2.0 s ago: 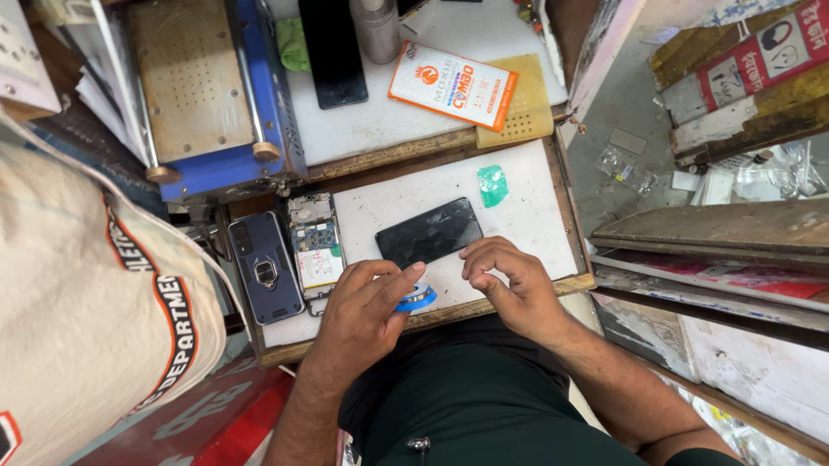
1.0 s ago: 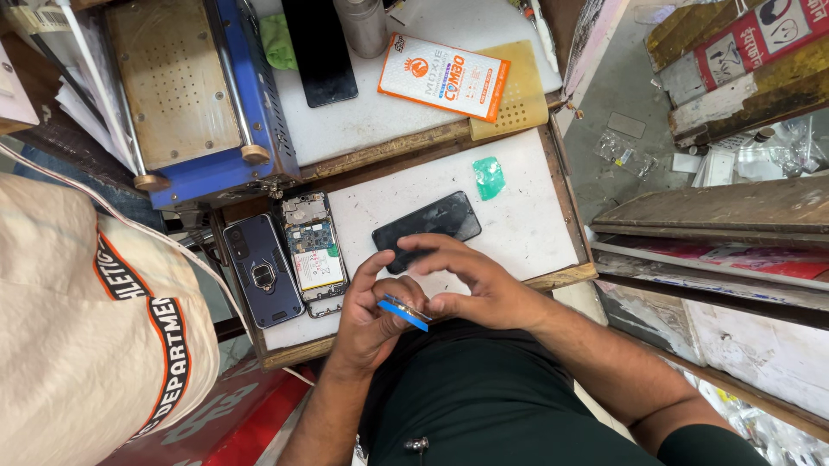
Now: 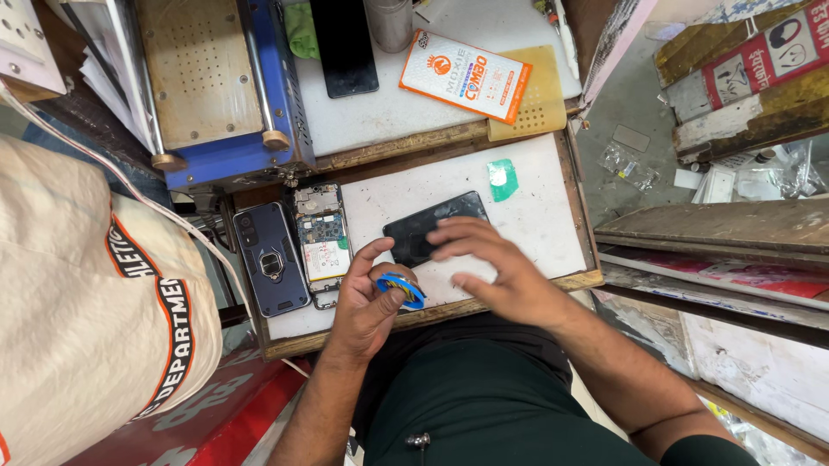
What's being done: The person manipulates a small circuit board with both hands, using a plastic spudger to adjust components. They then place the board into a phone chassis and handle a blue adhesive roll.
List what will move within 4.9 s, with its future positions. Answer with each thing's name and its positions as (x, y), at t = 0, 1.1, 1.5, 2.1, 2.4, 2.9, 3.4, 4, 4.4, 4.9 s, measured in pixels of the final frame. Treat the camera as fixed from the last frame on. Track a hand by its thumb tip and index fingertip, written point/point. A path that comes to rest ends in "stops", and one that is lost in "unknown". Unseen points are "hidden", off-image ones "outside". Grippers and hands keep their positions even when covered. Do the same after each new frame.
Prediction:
blue spool of thin wire: (400, 291) (356, 269) (370, 270) (380, 279) (386, 282) (374, 274) (389, 277) (383, 278) (373, 278) (400, 283)
left hand: (401, 293)/(393, 242) (356, 270)/(348, 247) (373, 275)/(365, 250) (387, 279)/(378, 260) (389, 282)/(380, 261) (385, 276)/(372, 241) (399, 281)/(396, 247) (387, 278)/(390, 254) (379, 273)/(382, 259) (405, 281)/(411, 263)
right hand: (453, 283)/(446, 270) (537, 263)/(530, 267) (650, 214)/(632, 226) (710, 210)/(694, 221) (614, 230)/(612, 235) (622, 230)/(651, 249) (690, 180)/(703, 221) (754, 172)/(745, 203) (695, 148)/(693, 163) (438, 288)/(420, 241)

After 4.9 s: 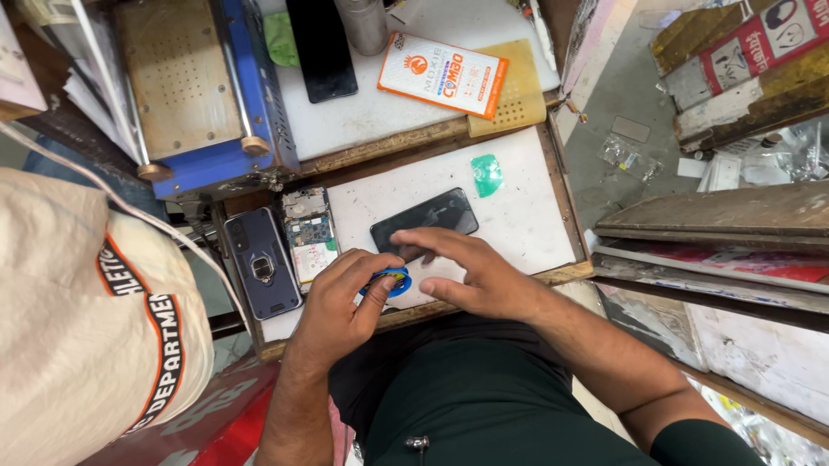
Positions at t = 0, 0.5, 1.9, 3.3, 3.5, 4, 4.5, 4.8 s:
blue spool of thin wire: (387, 281) (366, 285) (349, 297) (338, 261) (348, 260) (363, 244) (376, 232) (392, 234)
left hand: (392, 279)/(397, 261) (373, 281)/(375, 264) (357, 298)/(359, 277) (337, 260)/(326, 241) (350, 264)/(345, 241) (365, 247)/(357, 224) (376, 232)/(375, 211) (392, 227)/(389, 215)
right hand: (426, 285)/(406, 239) (476, 271)/(465, 269) (748, 182)/(725, 211) (652, 195)/(630, 226) (649, 174)/(625, 210) (538, 224)/(524, 246) (483, 239)/(478, 236) (524, 215)/(507, 221)

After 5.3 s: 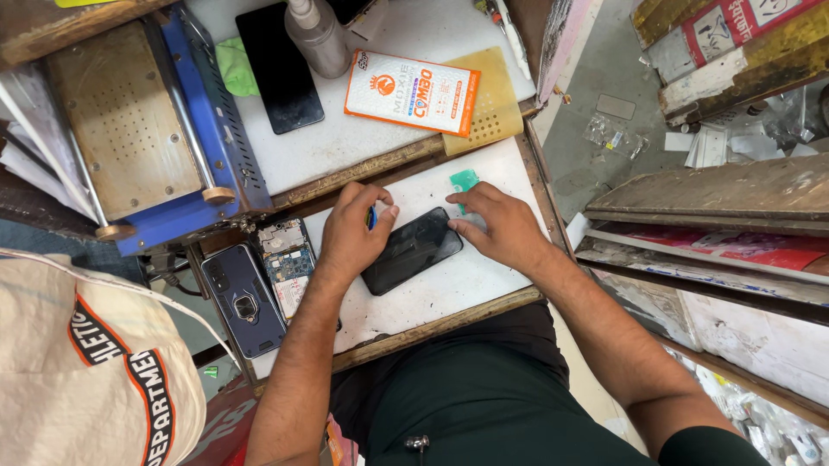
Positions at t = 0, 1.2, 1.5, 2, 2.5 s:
left hand: (395, 212)/(389, 204) (391, 223)/(409, 212) (392, 221)/(409, 213) (389, 215)/(403, 213) (387, 213)/(398, 219)
right hand: (452, 228)/(452, 203) (455, 267)/(457, 214) (454, 265)/(457, 215) (455, 261)/(459, 216) (453, 255)/(477, 240)

